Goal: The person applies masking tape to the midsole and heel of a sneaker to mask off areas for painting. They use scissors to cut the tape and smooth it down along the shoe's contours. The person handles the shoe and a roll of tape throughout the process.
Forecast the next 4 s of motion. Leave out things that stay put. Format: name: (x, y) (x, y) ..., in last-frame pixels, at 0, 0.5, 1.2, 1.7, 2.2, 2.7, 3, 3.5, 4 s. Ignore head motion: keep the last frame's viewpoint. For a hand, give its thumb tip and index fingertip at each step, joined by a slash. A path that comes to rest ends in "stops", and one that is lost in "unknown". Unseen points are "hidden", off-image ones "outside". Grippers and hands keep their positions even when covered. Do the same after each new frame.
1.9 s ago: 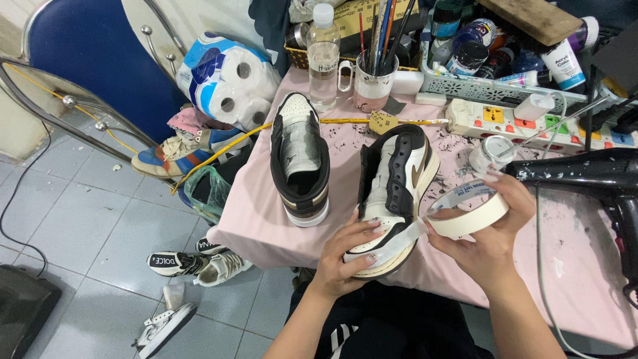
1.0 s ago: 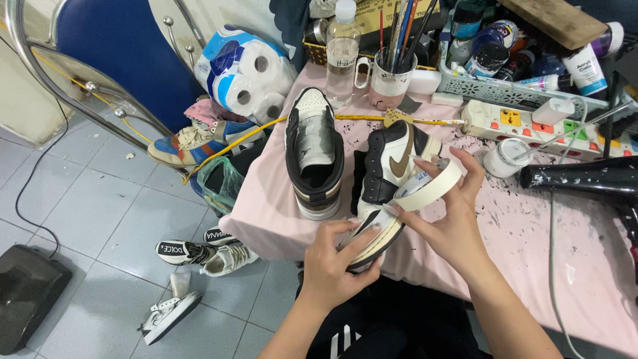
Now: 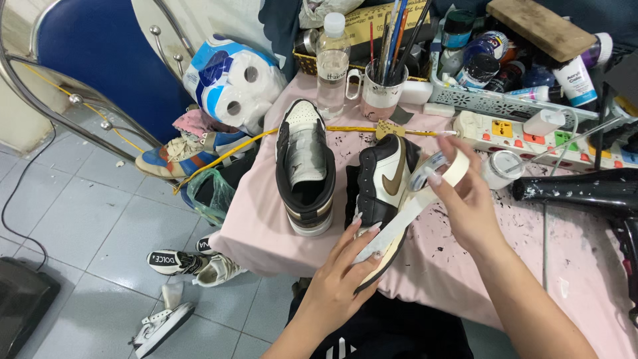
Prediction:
roll of masking tape: (442, 170) (441, 159) (431, 163) (423, 152) (422, 156) (442, 134) (430, 122) (423, 128) (422, 125)
left hand: (380, 281)/(377, 259) (377, 280)/(368, 241) (372, 266)/(367, 225) (377, 213)/(368, 194) (386, 214)/(372, 193) (387, 213)/(379, 182) (385, 214)/(376, 183) (383, 201)/(375, 185) (387, 200)/(374, 183)
right hand: (430, 181)/(446, 140) (409, 184)/(441, 125) (397, 186)/(429, 136) (392, 176)/(422, 119) (387, 180)/(421, 123) (420, 158)/(431, 106) (405, 155)/(435, 81) (403, 157)/(430, 93) (399, 154)/(428, 89)

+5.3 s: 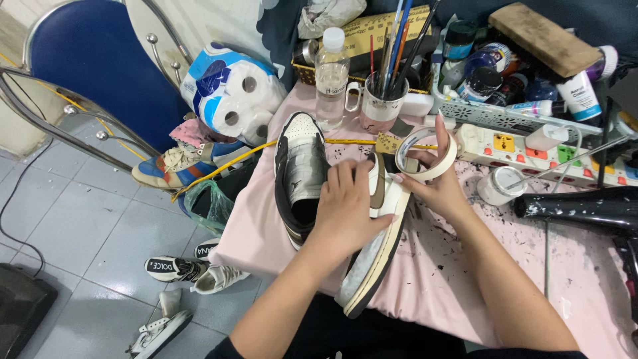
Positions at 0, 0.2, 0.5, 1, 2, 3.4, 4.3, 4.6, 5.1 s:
black and white sneaker with brown swoosh: (375, 229) (376, 234) (385, 245) (416, 221) (411, 205) stops
roll of masking tape: (426, 155) (425, 155) (428, 160) (540, 150) (511, 150) (484, 139) (497, 138) (504, 136) (494, 141)
left hand: (391, 217)/(366, 165) (391, 200)/(355, 172) (397, 200)/(371, 168) (437, 176)/(436, 157) (421, 183)/(408, 148) (420, 206)/(397, 140) (434, 189)/(396, 132) (435, 189)/(395, 132) (424, 196)/(386, 135)
right hand: (398, 179)/(442, 118) (396, 180)/(442, 122) (398, 184)/(448, 126) (482, 182)/(601, 106) (465, 171)/(532, 105) (452, 162)/(489, 104) (473, 158)/(508, 95) (473, 162)/(526, 89) (462, 165)/(517, 98)

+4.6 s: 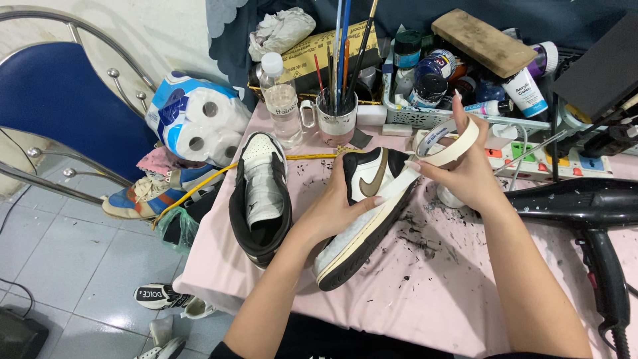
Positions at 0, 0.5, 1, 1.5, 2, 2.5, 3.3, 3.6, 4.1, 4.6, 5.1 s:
roll of masking tape: (447, 142) (440, 146) (448, 142) (439, 145) (432, 145) (458, 135) (448, 143) (441, 148) (440, 149) (435, 152) (449, 145)
left hand: (383, 201)/(344, 147) (376, 207)/(338, 150) (377, 205)/(337, 149) (375, 211)/(333, 150) (378, 207)/(339, 149) (373, 216)/(340, 150) (375, 216)/(336, 152) (378, 213)/(337, 153) (377, 201)/(351, 154) (381, 210)/(345, 148) (380, 218)/(361, 149)
right hand: (422, 169)/(460, 95) (414, 173)/(454, 104) (422, 164)/(463, 98) (410, 168)/(457, 104) (401, 163)/(453, 109) (426, 155)/(482, 89) (416, 166)/(464, 98) (412, 167)/(459, 103) (411, 167)/(458, 104) (403, 171)/(456, 107) (416, 171)/(466, 97)

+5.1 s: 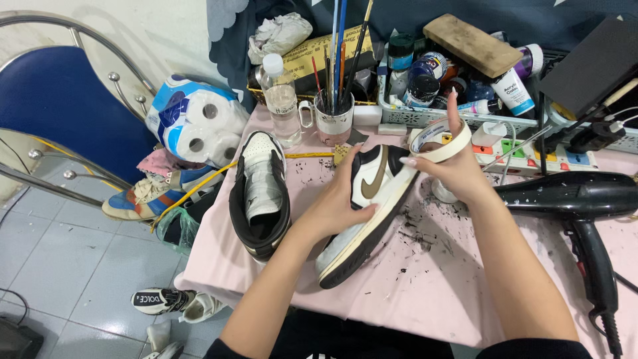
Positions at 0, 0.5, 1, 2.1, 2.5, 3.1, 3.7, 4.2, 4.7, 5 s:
black and white sneaker with brown swoosh: (367, 213) (381, 217) (386, 223) (391, 231) (389, 229) (391, 231) (397, 233) stops
roll of masking tape: (440, 141) (470, 129) (480, 142) (553, 249) (551, 241) (540, 236) (538, 234) (536, 234) (529, 235) (528, 234)
left hand: (376, 211)/(356, 145) (386, 234)/(374, 167) (389, 245)/(376, 178) (396, 249)/(418, 172) (428, 241)/(424, 179) (423, 241)/(425, 184) (410, 242)/(427, 179) (379, 255)/(422, 174) (378, 252)/(421, 178) (389, 249)/(424, 177)
right hand: (409, 166)/(455, 95) (424, 164)/(494, 70) (433, 170)/(516, 92) (466, 227)/(566, 203) (465, 225)/(561, 201) (467, 230)/(546, 190) (475, 234)/(557, 195) (479, 234)/(557, 194) (473, 233)/(540, 195) (471, 233)/(508, 199)

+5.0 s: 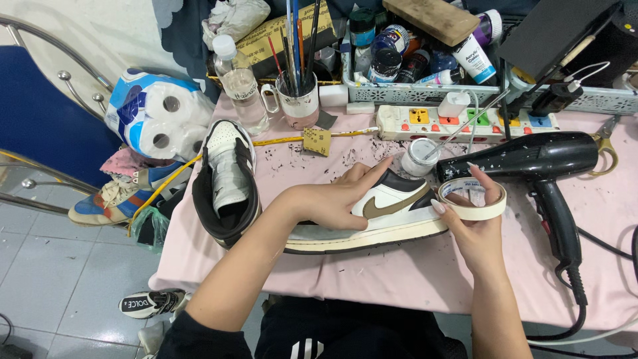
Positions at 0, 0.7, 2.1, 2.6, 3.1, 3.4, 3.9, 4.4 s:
black and white sneaker with brown swoosh: (367, 213) (360, 213) (355, 211) (353, 209) stops
roll of masking tape: (472, 198) (469, 199) hidden (446, 228) stops
left hand: (359, 230)/(388, 156) (386, 219)/(393, 172) (391, 221)/(393, 169) (399, 204)/(394, 167) (398, 205)/(393, 165) (407, 206)/(411, 172) (405, 212)/(412, 199) (389, 207)/(407, 197)
right hand: (439, 207)/(472, 170) (435, 210)/(457, 182) (426, 221)/(428, 208) (424, 218)/(421, 208) (427, 227)/(420, 220) (427, 212)/(425, 204) (422, 214)/(427, 206) (428, 229)/(429, 219)

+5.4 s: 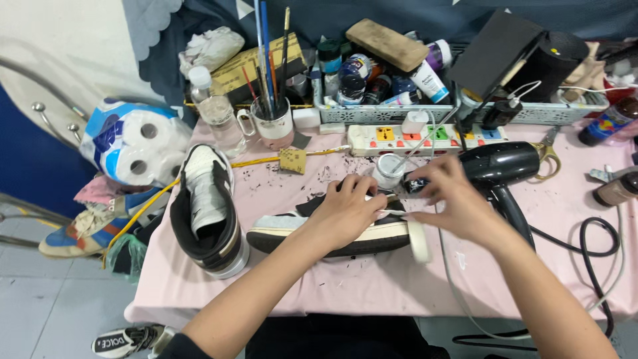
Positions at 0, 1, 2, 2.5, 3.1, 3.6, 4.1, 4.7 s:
gold-handled scissors: (546, 154) (577, 155) (411, 269) (473, 247) (455, 229) stops
left hand: (377, 217)/(380, 206) (372, 216)/(372, 201) (362, 214)/(356, 208) (363, 215)/(362, 210) (349, 200)/(358, 177) (334, 226)/(318, 193) (339, 242)/(320, 201) (347, 235)/(321, 194)
right hand: (414, 216)/(413, 182) (562, 156)/(556, 167) (438, 273)/(412, 303) (464, 267)/(463, 271) (369, 227)/(371, 208) (376, 228)/(378, 220) (382, 228)/(384, 219) (384, 226)/(389, 209)

